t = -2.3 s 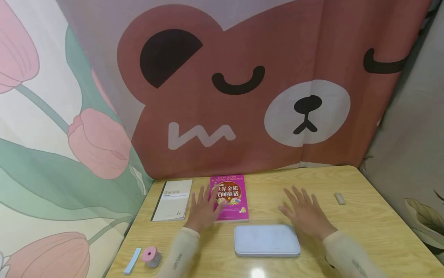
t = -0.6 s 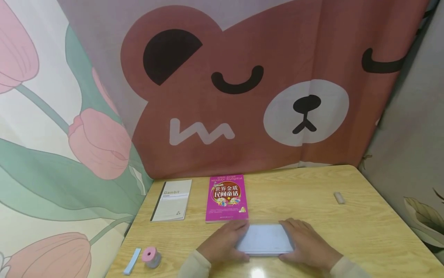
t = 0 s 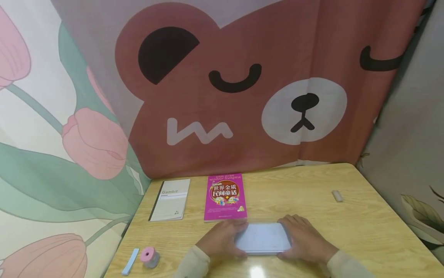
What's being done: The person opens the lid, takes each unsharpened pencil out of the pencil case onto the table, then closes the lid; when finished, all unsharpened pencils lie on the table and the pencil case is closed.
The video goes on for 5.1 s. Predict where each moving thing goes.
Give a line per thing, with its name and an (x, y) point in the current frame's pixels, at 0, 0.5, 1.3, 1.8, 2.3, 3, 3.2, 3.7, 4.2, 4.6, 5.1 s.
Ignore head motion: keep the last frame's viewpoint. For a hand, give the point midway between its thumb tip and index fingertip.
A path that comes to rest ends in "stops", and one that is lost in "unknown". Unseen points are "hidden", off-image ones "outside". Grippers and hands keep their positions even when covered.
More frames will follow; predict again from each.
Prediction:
light blue pencil case: (264, 238) (264, 238) (263, 238) (264, 237) (264, 237) (263, 232) (263, 231) stops
left hand: (250, 240) (250, 241) (249, 240) (249, 236) (249, 233) (239, 229) stops
right hand: (279, 241) (279, 241) (278, 240) (278, 232) (279, 225) (280, 212) (280, 209) (281, 203) (277, 232) (263, 234) (261, 236)

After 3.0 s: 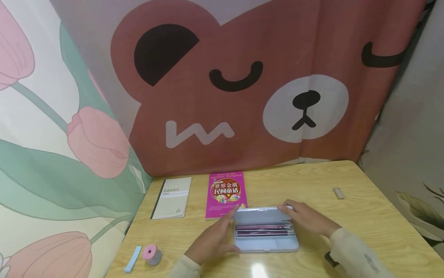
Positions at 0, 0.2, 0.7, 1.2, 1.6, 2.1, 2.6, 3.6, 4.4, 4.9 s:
dark striped pencil: hidden hidden hidden hidden hidden hidden (263, 228) (265, 227) (311, 224) (324, 223)
right hand: (282, 210) (282, 207) (283, 201) (279, 230) (265, 232) (263, 233) (265, 236) (269, 230) (314, 228) (324, 226)

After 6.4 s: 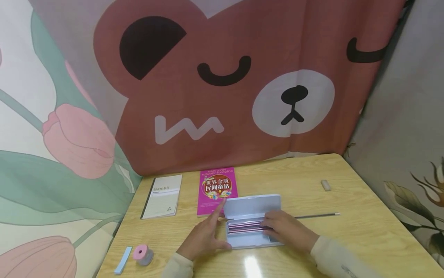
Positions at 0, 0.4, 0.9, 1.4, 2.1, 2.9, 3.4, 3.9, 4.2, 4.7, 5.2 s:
pink striped pencil: hidden (256, 229) (259, 228) (298, 222) (314, 224) stops
right hand: (264, 232) (263, 232) (269, 231) (306, 227) (321, 226) (318, 222) (276, 227) (253, 234) stops

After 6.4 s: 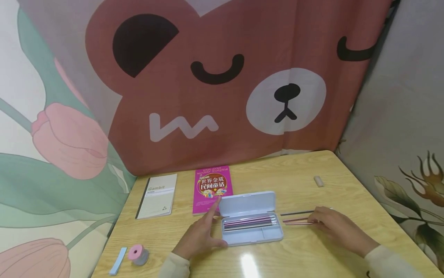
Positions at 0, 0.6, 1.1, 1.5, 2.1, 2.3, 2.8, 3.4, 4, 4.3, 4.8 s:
blue striped pencil: hidden hidden hidden hidden hidden hidden hidden (250, 223) (265, 218) (288, 216) (315, 226)
right hand: (312, 227) (310, 227) (304, 225) (274, 224) (248, 226) (246, 226) (246, 228) (246, 230) (260, 223) (285, 221) (311, 230)

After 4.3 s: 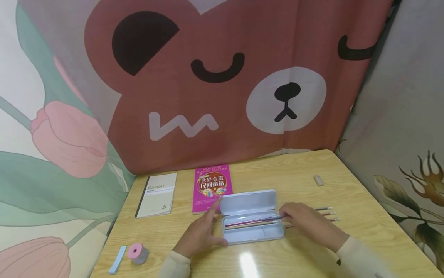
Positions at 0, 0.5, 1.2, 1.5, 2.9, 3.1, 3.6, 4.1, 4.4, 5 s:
blue striped pencil: (288, 215) (315, 225) (315, 230) stops
pink striped pencil: hidden (251, 222) (251, 222) (251, 222) (251, 222) (251, 223) (251, 223) (268, 217) (294, 211) (303, 202)
right hand: (284, 220) (311, 229) (309, 233) (306, 232) (253, 224) (253, 225) (254, 225) (271, 220) (296, 214) (303, 199)

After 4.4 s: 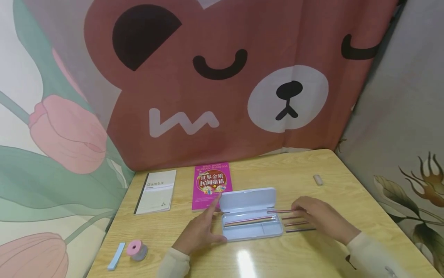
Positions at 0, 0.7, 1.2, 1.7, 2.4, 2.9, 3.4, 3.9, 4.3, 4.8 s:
pink striped pencil: (294, 210) (303, 201) stops
right hand: (296, 213) (303, 198) (304, 201) unknown

